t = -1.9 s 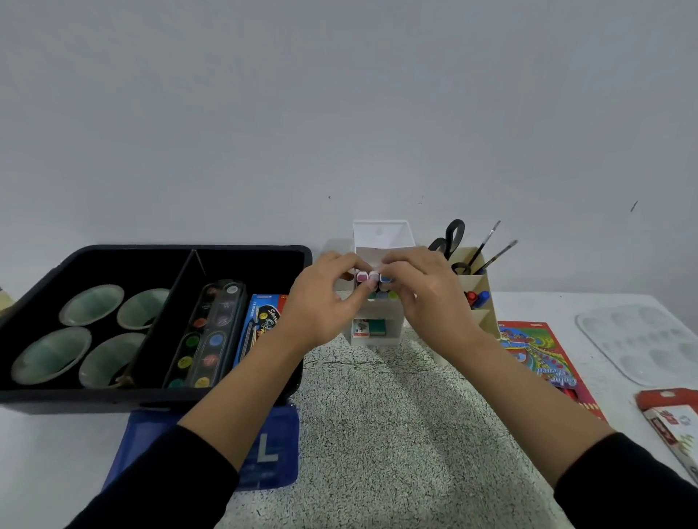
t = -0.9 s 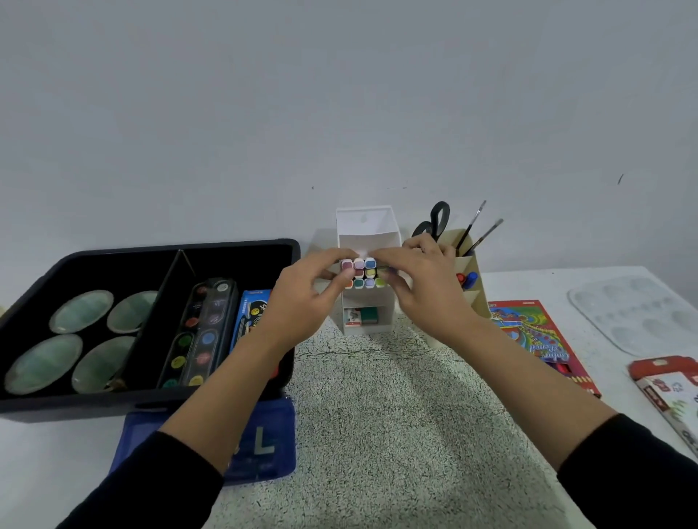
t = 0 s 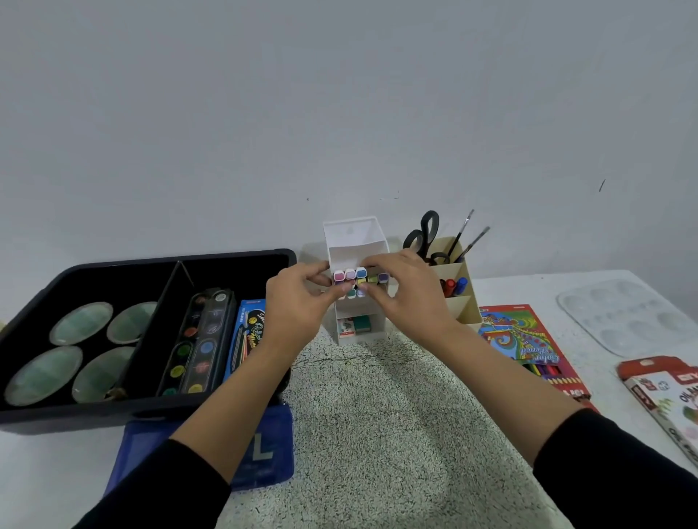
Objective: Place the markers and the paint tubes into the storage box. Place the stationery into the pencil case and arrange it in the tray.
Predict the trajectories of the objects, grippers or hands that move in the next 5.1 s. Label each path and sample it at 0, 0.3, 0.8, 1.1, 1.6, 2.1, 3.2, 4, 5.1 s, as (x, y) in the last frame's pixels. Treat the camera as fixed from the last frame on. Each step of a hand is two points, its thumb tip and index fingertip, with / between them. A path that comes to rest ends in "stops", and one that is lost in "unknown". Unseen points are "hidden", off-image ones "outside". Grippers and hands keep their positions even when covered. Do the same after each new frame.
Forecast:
blue pencil case: (224, 447) (224, 447) (224, 447) (224, 447) (224, 447) (224, 462) (372, 450) (429, 418) (404, 412)
left hand: (352, 283)/(337, 261) (345, 282)/(337, 264) (358, 334)/(346, 344) (405, 394)/(395, 407) (397, 425)/(394, 442) (216, 458)/(211, 452) (344, 427)/(350, 441) (356, 413)/(399, 378) (354, 404)/(383, 377)
right hand: (362, 284)/(364, 265) (359, 287)/(360, 268) (398, 323)/(394, 319) (445, 447)/(454, 448) outside/(506, 524) (415, 507)/(418, 508) (447, 393)/(428, 396) (476, 359)/(463, 351) (420, 381)/(414, 378)

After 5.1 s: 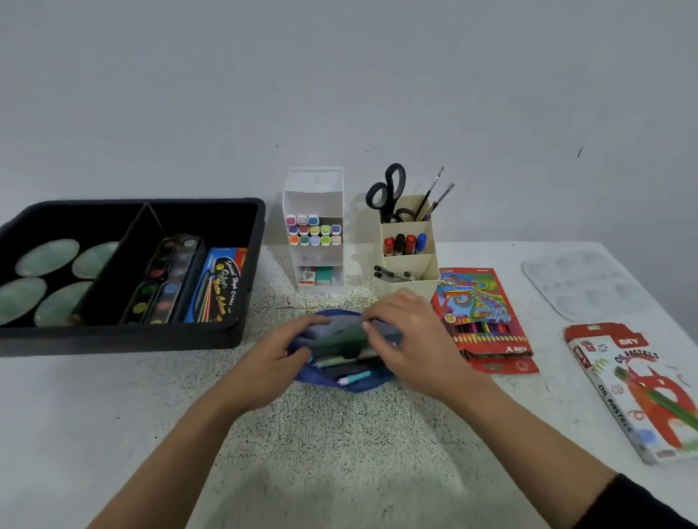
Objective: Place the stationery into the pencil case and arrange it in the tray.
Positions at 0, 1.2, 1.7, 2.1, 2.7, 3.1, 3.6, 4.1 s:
blue pencil case: (342, 350) (353, 348) (393, 331) (381, 347) (369, 361) (392, 364) stops
red colored pencil box: (480, 316) (480, 316) (480, 316) (480, 316) (480, 316) (476, 315) (507, 359) (505, 377)
oil pastels box: (637, 388) (637, 388) (637, 388) (637, 388) (637, 388) (626, 393) (642, 401) (652, 378)
left hand: (303, 344)/(332, 321) (405, 331)/(398, 344) (298, 307)/(288, 322) (344, 339)/(336, 320) (387, 335)/(400, 332) (494, 344)/(499, 318) (547, 377)/(553, 334) (561, 376)/(517, 329)
right hand: (364, 325)/(360, 323) (400, 354)/(399, 346) (441, 291)/(439, 302) (419, 309)/(419, 318) (454, 324)/(455, 328) (598, 339)/(609, 325) (615, 374)/(655, 339) (657, 340)/(670, 331)

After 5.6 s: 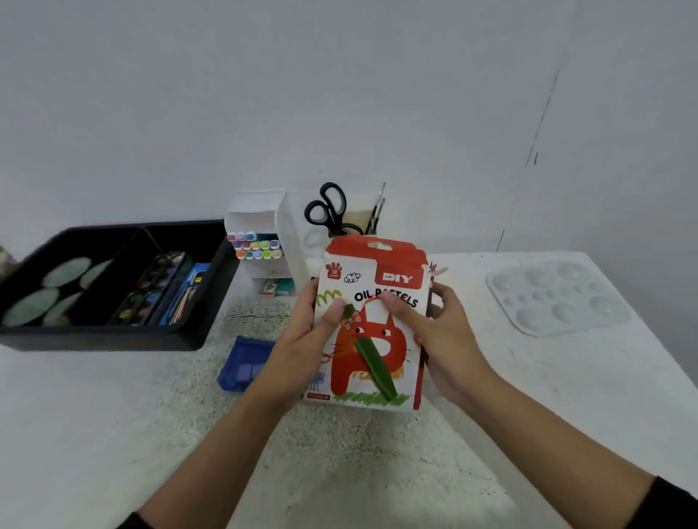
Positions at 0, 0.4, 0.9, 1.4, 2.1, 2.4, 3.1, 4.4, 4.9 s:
blue pencil case: (249, 365) (249, 365) (249, 365) (249, 365) (249, 365) (249, 365) (254, 365) (175, 276) (180, 280)
red colored pencil box: (422, 354) (249, 310) (141, 254) (171, 303) (159, 304) hidden hidden hidden hidden
oil pastels box: (369, 325) (214, 304) (119, 226) (166, 280) (161, 298) (160, 296) (159, 291) (175, 295) (178, 297)
left hand: (339, 299)/(338, 274) (177, 283)/(167, 254) (82, 201)/(85, 186) (144, 254)/(142, 252) (141, 290)/(157, 268) (144, 283)/(154, 272) (179, 307)/(174, 273) (168, 310)/(169, 270) (159, 292)/(167, 269)
right hand: (387, 298)/(411, 278) (228, 278)/(251, 256) (131, 197)/(144, 187) (166, 251)/(177, 229) (156, 271)/(168, 258) (160, 266)/(161, 259) (238, 369)/(256, 344) (197, 273)/(180, 279) (182, 302)/(161, 304)

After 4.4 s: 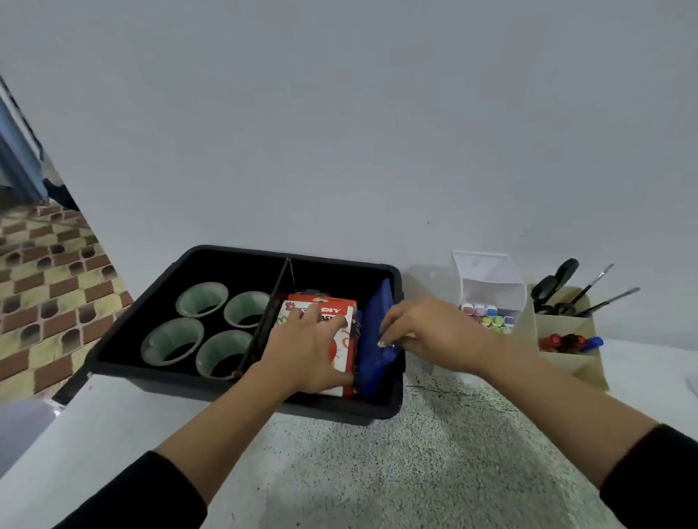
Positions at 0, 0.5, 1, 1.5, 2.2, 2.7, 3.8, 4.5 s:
blue pencil case: (374, 338) (373, 342) (376, 355) stops
white paint palette: (693, 384) (693, 384) (693, 384) (693, 384) outside (692, 414) (392, 326) (348, 204)
left hand: (356, 376)/(343, 321) (347, 352)/(343, 320) (426, 321)/(417, 346) outside outside outside (422, 383)/(432, 331) (307, 213)/(307, 197)
right hand: (400, 339)/(379, 342) (389, 374)/(360, 372) (469, 323)/(462, 321) outside outside outside (439, 303)/(431, 300) (383, 201)/(378, 189)

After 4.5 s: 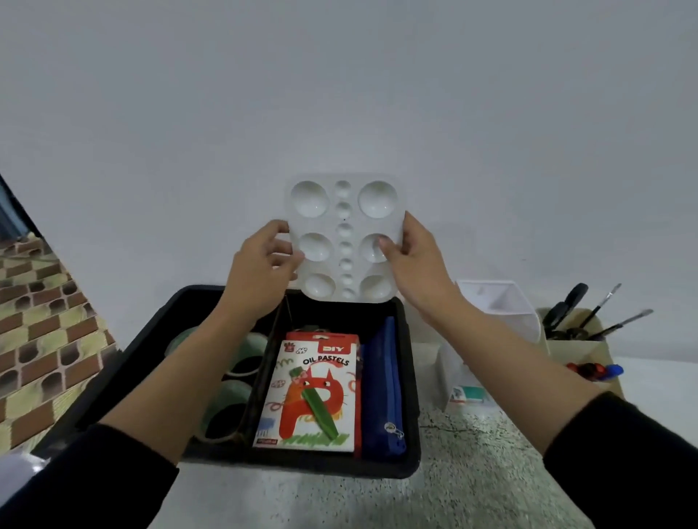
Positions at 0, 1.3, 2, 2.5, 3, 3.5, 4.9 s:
white paint palette: (344, 237) (332, 295) (333, 293) (334, 293) (342, 289) stops
black divided tray: (245, 380) (245, 380) (245, 380) (245, 380) (245, 380) (256, 364) (307, 384)
left hand: (302, 252)/(302, 235) (288, 281)/(285, 295) (291, 282)/(279, 301) (292, 281)/(292, 288) (292, 319)/(284, 303) (276, 385)/(272, 353) (395, 410)/(392, 395)
right hand: (382, 235)/(375, 223) (356, 294)/(370, 300) (355, 282)/(368, 283) (362, 276)/(369, 279) (373, 319)/(379, 301) (390, 401)/(394, 411) (529, 461)/(531, 487)

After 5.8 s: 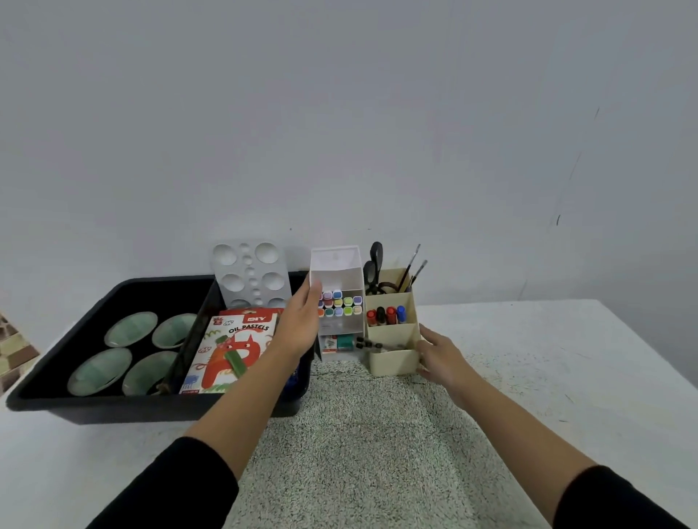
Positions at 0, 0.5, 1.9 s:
black scissors: (373, 266) (373, 266) (389, 259)
right hand: (415, 341)/(403, 323) (410, 337)/(415, 327) (392, 240)/(390, 246)

